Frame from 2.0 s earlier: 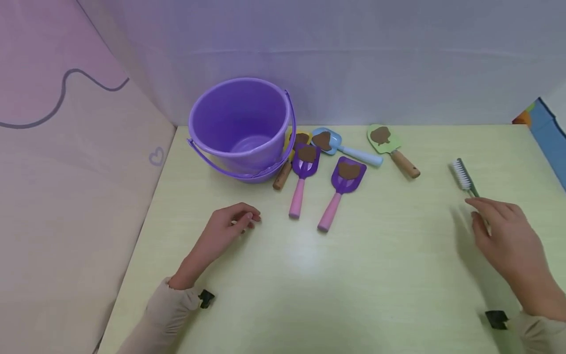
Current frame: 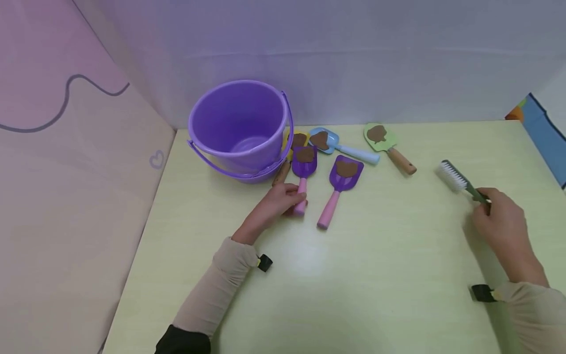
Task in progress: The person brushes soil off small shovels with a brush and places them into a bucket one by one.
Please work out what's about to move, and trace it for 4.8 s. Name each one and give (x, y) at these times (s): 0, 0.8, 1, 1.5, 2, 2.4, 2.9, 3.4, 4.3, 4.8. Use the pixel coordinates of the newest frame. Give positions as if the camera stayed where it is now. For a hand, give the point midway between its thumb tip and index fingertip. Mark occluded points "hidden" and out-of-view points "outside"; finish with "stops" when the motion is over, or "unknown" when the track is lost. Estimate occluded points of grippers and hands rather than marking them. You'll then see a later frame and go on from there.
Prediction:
purple shovel with pink handle: (303, 178) (313, 187) (314, 193) (327, 218) (345, 237) (340, 243) (322, 236) (316, 228) (312, 227) (310, 224)
green brush with white bristles: (470, 188) (441, 188) (436, 189) (414, 193) (400, 201) (378, 211) (345, 212) (337, 202) (333, 198) (329, 194)
brown lump of soil: (305, 154) (317, 164) (318, 171) (333, 190) (350, 206) (335, 209) (319, 205) (313, 196) (307, 194) (306, 190)
left hand: (303, 192) (310, 203) (311, 211) (321, 238) (341, 259) (341, 266) (332, 256) (325, 246) (325, 246) (322, 243)
right hand: (478, 199) (448, 193) (442, 194) (419, 198) (406, 207) (384, 215) (355, 213) (343, 205) (338, 202) (334, 197)

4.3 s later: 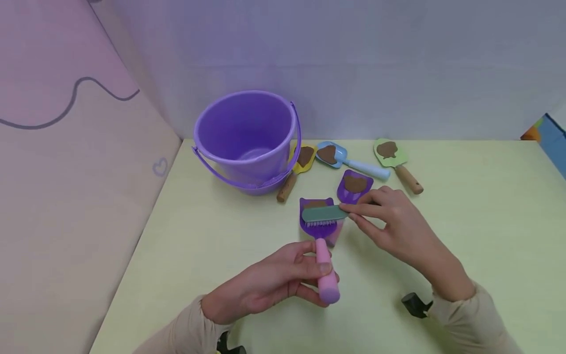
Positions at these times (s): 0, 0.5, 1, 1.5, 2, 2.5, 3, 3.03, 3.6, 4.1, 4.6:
green brush with white bristles: (342, 210) (338, 206) (341, 202) (348, 200) (349, 203) (349, 206) (353, 196) (353, 196) (340, 207) (341, 202) (347, 196)
brown lump of soil: (316, 205) (314, 200) (319, 207) (324, 214) (304, 202) (310, 202) (313, 205) (313, 206) (314, 201) (319, 206) (323, 210)
right hand: (347, 215) (342, 210) (346, 208) (351, 204) (352, 206) (352, 208) (353, 199) (353, 199) (344, 211) (345, 206) (350, 202)

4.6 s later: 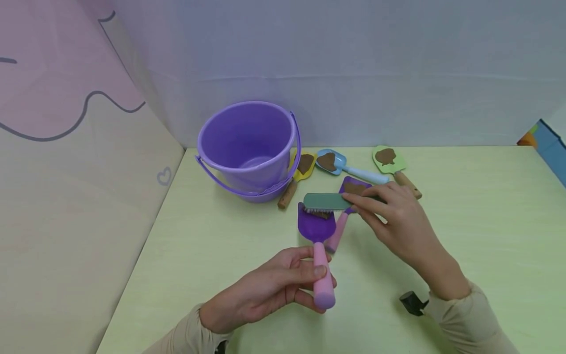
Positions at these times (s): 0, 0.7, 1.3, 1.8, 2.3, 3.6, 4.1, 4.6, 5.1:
brown lump of soil: (322, 214) (319, 212) (317, 210) (320, 213) (323, 215) hidden hidden (321, 203) (349, 255)

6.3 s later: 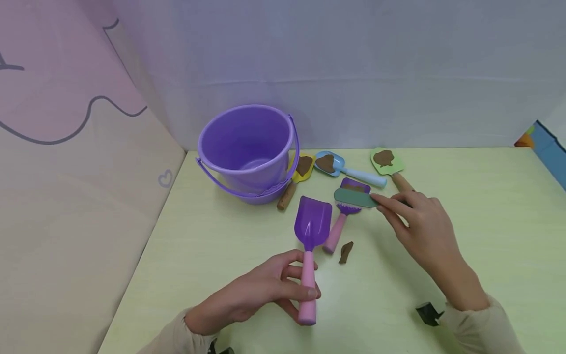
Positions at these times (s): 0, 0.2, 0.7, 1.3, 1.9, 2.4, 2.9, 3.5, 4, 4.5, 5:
green brush with white bristles: (372, 200) (374, 206) (378, 211) (370, 216) (344, 237) (336, 242) (339, 240) (340, 237) (339, 241) (347, 234) (341, 240)
left hand: (316, 282) (311, 281) (304, 275) (308, 280) (297, 270) (295, 270) (298, 269) (299, 271) stops
right hand: (376, 206) (378, 212) (382, 216) (375, 221) (349, 245) (337, 250) (337, 250) (341, 248) (340, 250) (348, 244) (344, 249)

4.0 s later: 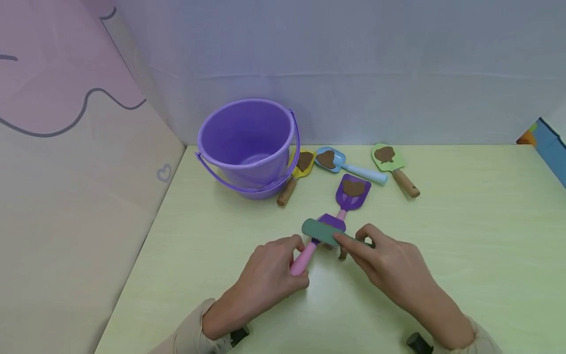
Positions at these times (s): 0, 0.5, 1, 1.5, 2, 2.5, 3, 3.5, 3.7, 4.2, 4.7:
green brush with white bristles: (340, 237) (347, 230) (341, 236) (344, 236) (349, 232) (344, 236) (347, 235) (354, 229) (352, 228) (346, 238) (353, 231)
right hand: (340, 246) (348, 240) (344, 246) (346, 245) (350, 241) (346, 246) (348, 244) (355, 239) (354, 239) (348, 247) (354, 240)

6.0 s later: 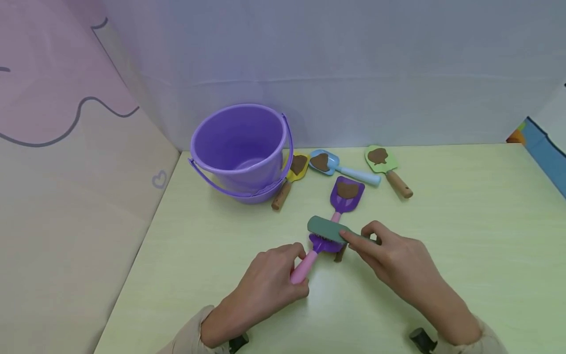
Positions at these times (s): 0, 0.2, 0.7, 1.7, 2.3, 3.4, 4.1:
green brush with white bristles: (344, 234) (347, 231) (355, 225) (349, 227) (358, 225) stops
right hand: (348, 243) (349, 241) (355, 236) (353, 237) (359, 234) (360, 234) (363, 231)

